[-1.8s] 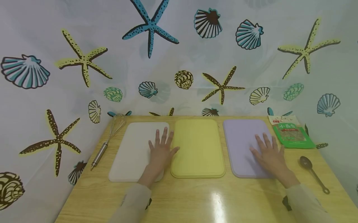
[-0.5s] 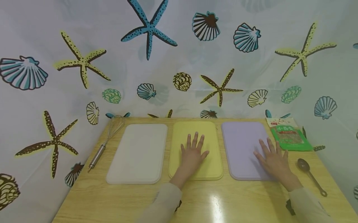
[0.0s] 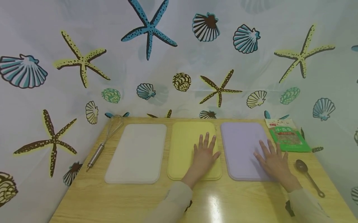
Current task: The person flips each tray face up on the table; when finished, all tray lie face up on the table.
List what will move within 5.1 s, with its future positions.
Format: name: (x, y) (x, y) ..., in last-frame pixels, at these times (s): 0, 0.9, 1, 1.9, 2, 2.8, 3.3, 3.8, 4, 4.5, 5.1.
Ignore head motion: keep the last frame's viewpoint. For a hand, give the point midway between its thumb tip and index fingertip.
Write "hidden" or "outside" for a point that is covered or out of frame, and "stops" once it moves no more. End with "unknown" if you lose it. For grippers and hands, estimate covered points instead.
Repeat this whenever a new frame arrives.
purple tray: (247, 150) (247, 150) (247, 150) (247, 150) (247, 150) (248, 149) (249, 148) (251, 147) stops
left hand: (205, 141) (223, 147) (224, 148) (221, 152) stops
right hand: (240, 143) (243, 146) (243, 146) (246, 145) (246, 145) (248, 144) (255, 145) (258, 141) (258, 140) (257, 137) (256, 133)

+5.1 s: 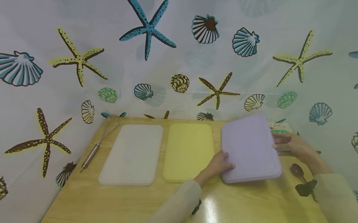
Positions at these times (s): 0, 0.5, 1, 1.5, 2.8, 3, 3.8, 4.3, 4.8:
purple tray: (249, 148) (251, 146) (251, 145) (248, 142) (237, 139) (237, 138) (236, 140) (237, 144) (237, 145)
left hand: (217, 154) (221, 159) (225, 161) (229, 155) (231, 140) (230, 140) (224, 144) (221, 144) (219, 144)
right hand: (253, 136) (252, 131) (250, 127) (241, 122) (225, 122) (224, 122) (225, 124) (234, 144) (234, 151)

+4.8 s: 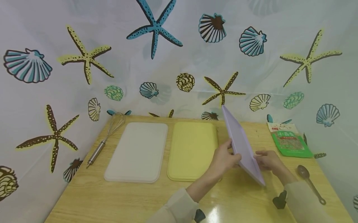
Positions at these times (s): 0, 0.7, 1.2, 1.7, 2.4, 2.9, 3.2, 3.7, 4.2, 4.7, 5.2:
purple tray: (242, 145) (245, 151) (249, 157) (251, 160) (253, 162) (255, 161) (256, 160) (256, 159) (256, 158) stops
left hand: (224, 143) (221, 141) (219, 140) (217, 145) (217, 155) (218, 155) (219, 156) (217, 153) stops
right hand: (238, 151) (242, 158) (248, 161) (252, 162) (258, 162) (261, 159) (262, 157) (263, 156) (262, 156) stops

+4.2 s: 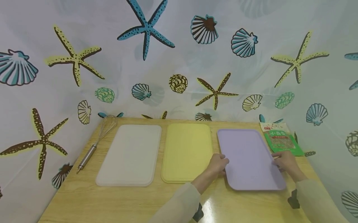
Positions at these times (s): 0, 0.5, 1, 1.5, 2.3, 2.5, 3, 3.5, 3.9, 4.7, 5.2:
left hand: (212, 155) (214, 155) (213, 154) (214, 154) (181, 144) (170, 144) (160, 145) (163, 149) stops
right hand: (255, 155) (256, 154) (255, 153) (253, 153) (239, 144) (231, 144) (210, 143) (196, 147) (193, 152) (193, 151) (197, 152)

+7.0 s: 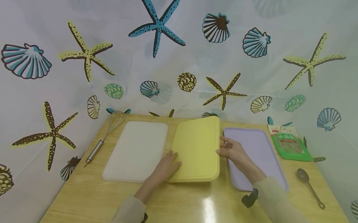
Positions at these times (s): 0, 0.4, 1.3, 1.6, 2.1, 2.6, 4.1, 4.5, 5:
yellow tray: (196, 149) (197, 147) (197, 145) (197, 144) (197, 142) (198, 141) (196, 139) (195, 139) (193, 141)
left hand: (170, 153) (174, 160) (177, 163) (178, 163) (179, 162) (181, 161) (187, 150) (185, 147) (180, 148)
right hand: (206, 140) (204, 137) (203, 132) (201, 129) (197, 126) (196, 124) (187, 122) (187, 121) (198, 140)

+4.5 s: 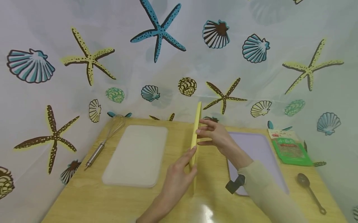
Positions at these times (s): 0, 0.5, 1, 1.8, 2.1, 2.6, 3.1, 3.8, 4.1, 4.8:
yellow tray: (195, 142) (194, 144) (192, 145) (193, 150) (194, 154) (194, 156) (196, 160) stops
left hand: (186, 151) (180, 151) (175, 147) (165, 144) (164, 142) (163, 138) (163, 144) (163, 147) (160, 151) (159, 151)
right hand: (188, 125) (198, 144) (195, 151) (197, 156) (199, 157) (203, 156) (206, 157) (209, 153) stops

